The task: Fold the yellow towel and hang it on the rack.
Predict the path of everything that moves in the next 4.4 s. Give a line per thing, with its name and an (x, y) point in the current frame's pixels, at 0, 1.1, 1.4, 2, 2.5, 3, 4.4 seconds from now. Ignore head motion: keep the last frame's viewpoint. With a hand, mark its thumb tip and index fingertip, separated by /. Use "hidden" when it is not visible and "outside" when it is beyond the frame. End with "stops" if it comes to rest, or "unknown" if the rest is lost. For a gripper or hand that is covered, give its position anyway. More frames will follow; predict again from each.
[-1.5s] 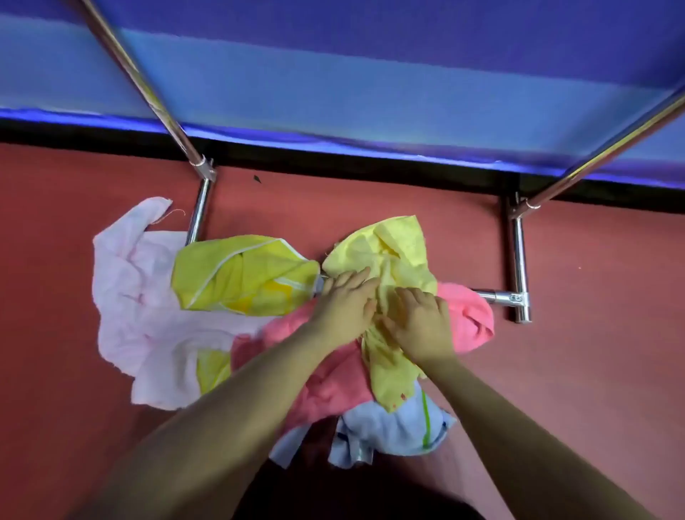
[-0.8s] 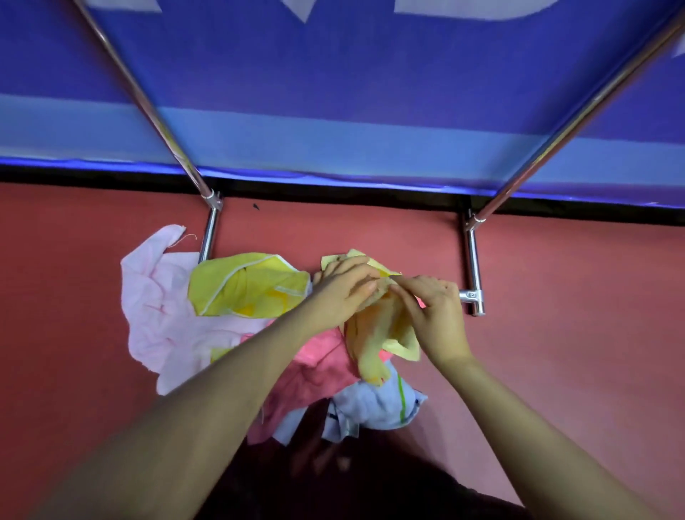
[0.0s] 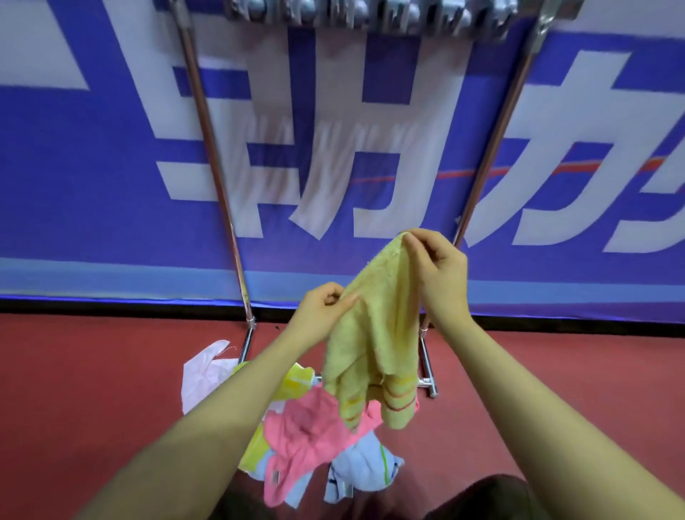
pale yellow striped towel: (377, 327) (330, 293) (391, 292) (330, 308) (383, 307) (375, 301) (373, 293)
left hand: (355, 296)/(348, 306) (317, 210)/(311, 223) (307, 200)/(306, 210) (360, 162)/(362, 172) (336, 210)/(329, 227) (388, 144)/(390, 154) (417, 132)/(417, 130)
right hand: (409, 239)/(401, 237) (366, 151)/(348, 154) (420, 147)/(398, 151) (363, 194)/(354, 196) (422, 159)/(410, 161) (427, 177)/(421, 171) (424, 167)/(413, 164)

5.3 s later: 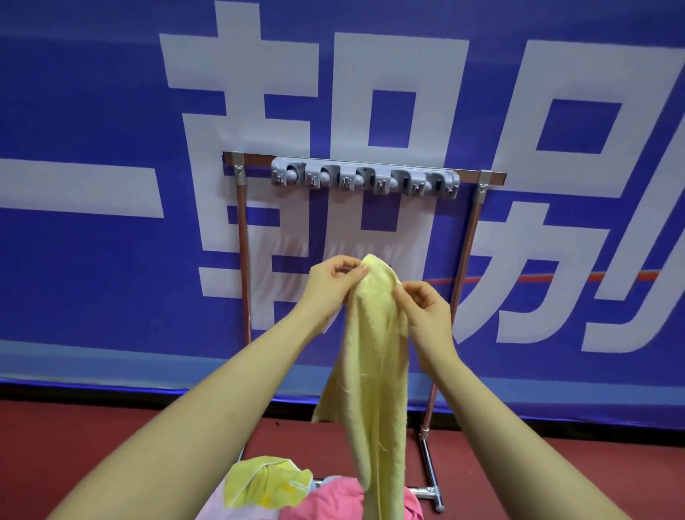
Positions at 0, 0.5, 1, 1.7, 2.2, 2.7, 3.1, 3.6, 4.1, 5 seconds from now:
pale yellow striped towel: (372, 381) (370, 380) (360, 390) (376, 398) (337, 393) (357, 395) (392, 386) (368, 396) (361, 408) (376, 393)
left hand: (365, 267)/(367, 268) (386, 263)/(388, 263) (377, 306)/(373, 307) (355, 291)/(355, 295) (367, 280)/(371, 281) (365, 289)/(358, 280) (363, 315)/(360, 318) (361, 292)/(367, 288) (360, 287)/(367, 279) (376, 270)/(376, 274)
right hand: (396, 287)/(393, 288) (396, 263)/(394, 260) (414, 253)/(412, 253) (426, 287)/(427, 285) (381, 288)/(384, 276) (385, 279)/(379, 273) (429, 271)/(423, 269) (423, 293)/(419, 296) (379, 304)/(378, 296) (390, 287)/(386, 285)

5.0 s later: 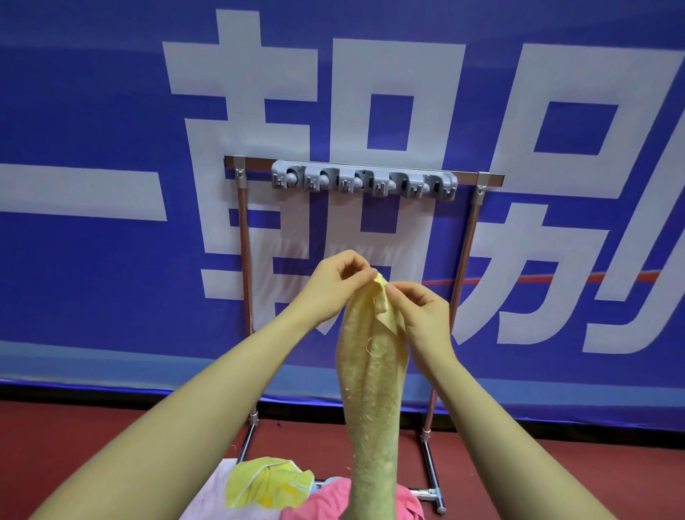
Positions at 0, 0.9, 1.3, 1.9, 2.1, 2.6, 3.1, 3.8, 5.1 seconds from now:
pale yellow striped towel: (372, 391) (352, 392) (370, 395) (367, 402) (362, 394) (358, 385) (368, 382) (365, 379) (368, 396)
left hand: (372, 270)/(372, 274) (368, 272)/(360, 287) (358, 299)/(343, 313) (351, 290)/(335, 294) (348, 280)/(330, 282) (345, 264)/(341, 238) (335, 255)/(326, 233) (338, 270)/(331, 241) (348, 301)/(361, 285)
right hand: (386, 287)/(382, 285) (397, 278)/(401, 266) (412, 276)/(412, 271) (426, 280)/(423, 275) (424, 273)/(423, 267) (428, 264)/(427, 256) (435, 261)/(432, 252) (427, 271)/(421, 267) (409, 284)/(406, 280)

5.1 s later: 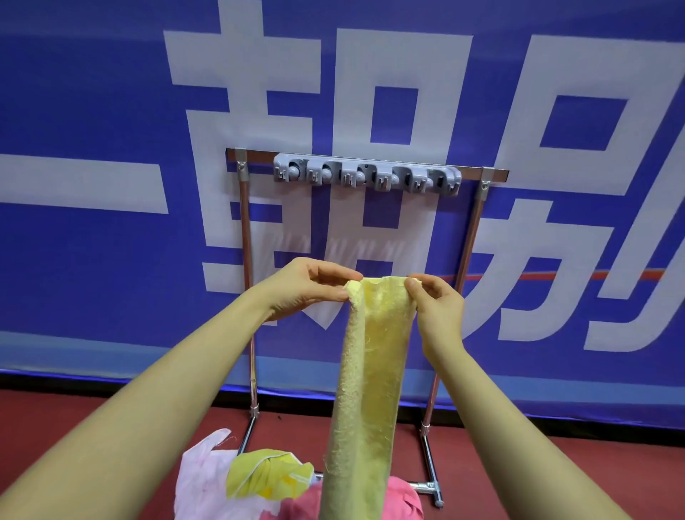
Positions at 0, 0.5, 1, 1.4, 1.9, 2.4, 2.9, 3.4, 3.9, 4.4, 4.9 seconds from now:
pale yellow striped towel: (368, 391) (375, 390) (363, 373) (363, 366) (374, 373) (357, 379) (374, 369) (368, 367) (353, 367) (360, 363) (344, 352)
left hand: (349, 296)/(362, 280) (364, 268)/(365, 269) (376, 258)/(376, 262) (381, 252)/(381, 256) (399, 255)/(397, 255) (385, 252)/(385, 252) (364, 253)/(364, 259) (378, 249)/(370, 245) (374, 239)/(363, 237) (368, 239)/(356, 239) (372, 234)/(356, 229)
right hand: (411, 279)/(408, 276) (413, 270)/(410, 266) (414, 281)/(413, 277) (415, 275)/(413, 272) (395, 265)/(394, 260) (385, 271)/(385, 260) (401, 259)/(398, 244) (415, 255)/(427, 251) (391, 249)/(400, 246) (400, 244)/(403, 238) (385, 243)/(394, 229)

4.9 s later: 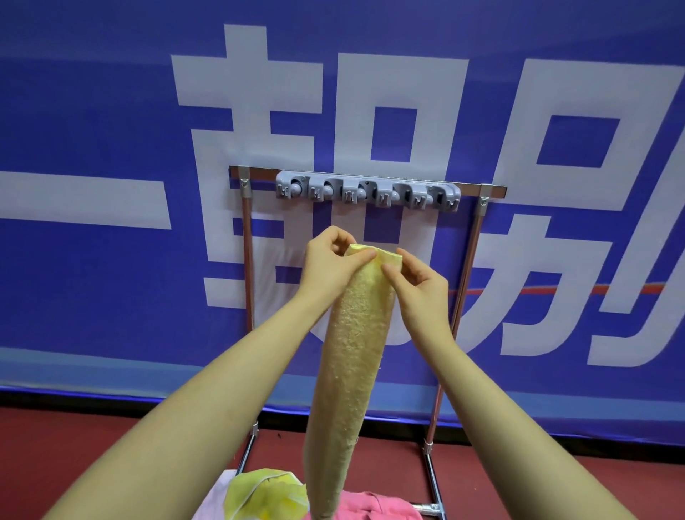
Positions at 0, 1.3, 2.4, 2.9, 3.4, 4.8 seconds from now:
pale yellow striped towel: (347, 370) (359, 361) (346, 335) (357, 374) (369, 374) (372, 375)
left hand: (375, 251)/(358, 247) (368, 282)/(375, 269) (339, 239)/(327, 214) (335, 261)/(315, 243) (376, 303)/(368, 261) (373, 281)/(356, 254)
right hand: (387, 261)/(395, 247) (423, 250)/(422, 245) (358, 302)/(369, 298) (373, 281)/(377, 281) (404, 267)/(407, 268) (393, 282)/(402, 285)

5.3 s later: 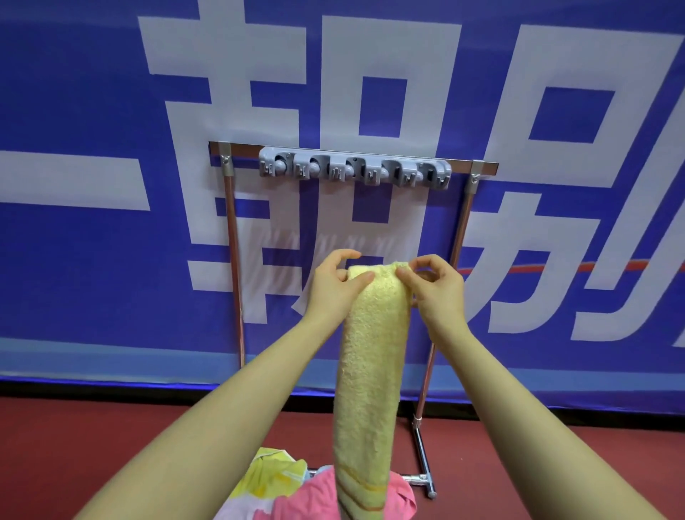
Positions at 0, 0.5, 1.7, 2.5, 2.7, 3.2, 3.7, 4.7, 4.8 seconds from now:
pale yellow striped towel: (370, 375) (382, 344) (360, 369) (373, 338) (373, 343) (349, 346) (383, 352) (371, 354) (371, 350)
left hand: (373, 274)/(364, 255) (375, 259)/(375, 244) (355, 281)/(341, 253) (368, 258)/(372, 237) (367, 272)/(366, 236) (353, 262)/(349, 230) (361, 261)/(356, 242) (374, 256)/(377, 235) (373, 254)/(375, 236)
right hand: (399, 267)/(404, 269) (406, 258)/(412, 245) (375, 277)/(376, 272) (389, 285)/(408, 239) (389, 283)/(409, 239) (379, 292)/(394, 266) (390, 283)/(400, 251) (407, 278)/(411, 252) (408, 272)/(410, 253)

